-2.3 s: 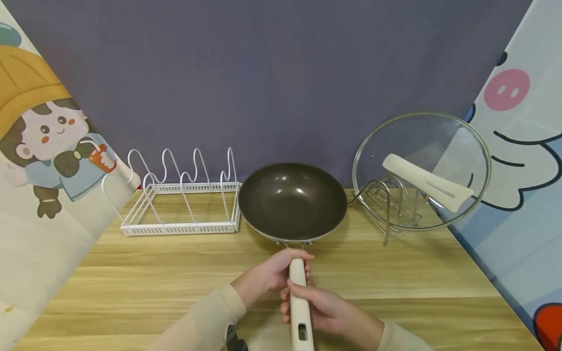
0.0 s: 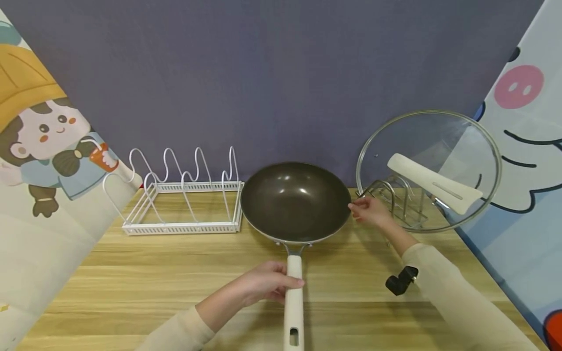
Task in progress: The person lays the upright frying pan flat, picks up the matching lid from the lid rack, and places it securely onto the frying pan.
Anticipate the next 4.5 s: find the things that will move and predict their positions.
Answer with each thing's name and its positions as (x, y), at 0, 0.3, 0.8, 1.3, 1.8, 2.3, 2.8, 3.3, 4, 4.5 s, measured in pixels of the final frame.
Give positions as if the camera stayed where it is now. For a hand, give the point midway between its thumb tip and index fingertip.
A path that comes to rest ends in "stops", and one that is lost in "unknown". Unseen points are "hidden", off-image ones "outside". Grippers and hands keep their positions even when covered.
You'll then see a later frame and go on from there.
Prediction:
dark frying pan with white handle: (296, 204) (296, 204) (297, 206) (299, 207) (300, 207) (301, 207) (304, 207) stops
left hand: (304, 287) (300, 290) (295, 291) (284, 292) (278, 291) (268, 286) (258, 280) (253, 277) (247, 272) (246, 269)

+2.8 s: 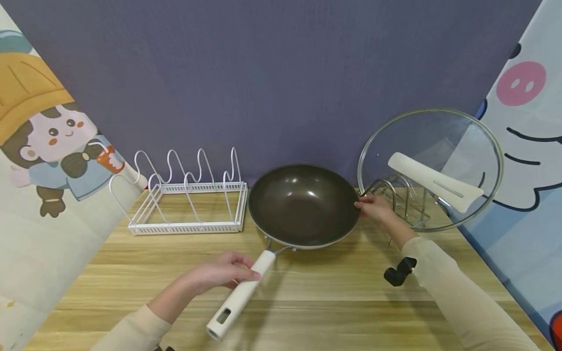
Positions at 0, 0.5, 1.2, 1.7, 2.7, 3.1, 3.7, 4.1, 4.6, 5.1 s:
left hand: (259, 277) (254, 274) (247, 270) (247, 267) (243, 271) (241, 268) (240, 267) (236, 263) stops
right hand: (360, 204) (362, 204) (364, 208) (365, 208) (365, 205) (366, 206) (367, 206) (368, 209) (370, 214) (370, 208)

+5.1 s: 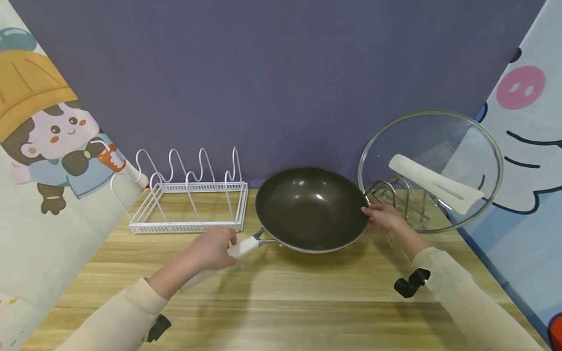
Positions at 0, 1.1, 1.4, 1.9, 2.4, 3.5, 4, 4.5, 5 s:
dark frying pan with white handle: (312, 210) (311, 210) (309, 211) (308, 213) (306, 215) (305, 221) stops
left hand: (235, 258) (232, 260) (230, 260) (226, 261) (222, 262) (214, 266) (212, 266) (210, 262) (210, 261)
right hand: (370, 209) (369, 211) (369, 212) (368, 215) (365, 219) (366, 231) stops

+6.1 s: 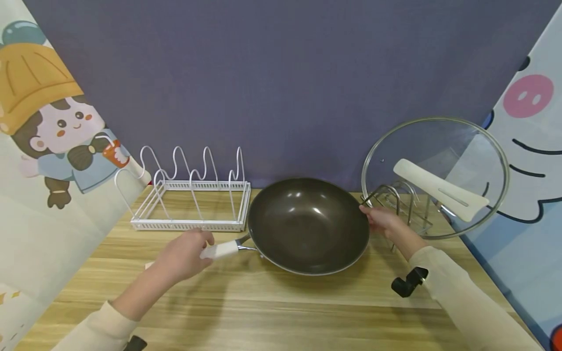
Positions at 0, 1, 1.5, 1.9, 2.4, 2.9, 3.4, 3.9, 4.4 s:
left hand: (213, 257) (211, 251) (209, 246) (208, 246) (208, 243) (211, 241) stops
right hand: (361, 212) (364, 215) (365, 217) (365, 216) (367, 218) (367, 219) (366, 221) (366, 224) (368, 227)

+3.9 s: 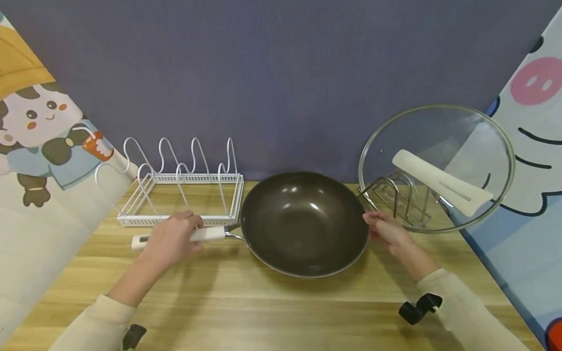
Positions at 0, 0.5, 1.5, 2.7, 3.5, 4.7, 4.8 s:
left hand: (200, 239) (200, 236) (197, 227) (199, 223) (201, 223) (258, 208) (262, 204)
right hand: (364, 219) (366, 222) (368, 232) (369, 235) (371, 232) (381, 231) (384, 227)

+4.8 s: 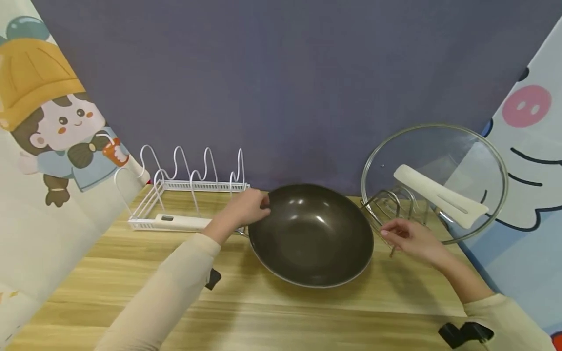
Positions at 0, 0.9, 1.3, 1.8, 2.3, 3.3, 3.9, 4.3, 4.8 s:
left hand: (270, 210) (314, 191) (333, 188) (357, 187) (381, 186) (399, 197) (394, 199) stops
right hand: (385, 235) (429, 174) (435, 175) (440, 182) (439, 185) (439, 193) (440, 189) (440, 194) (440, 195)

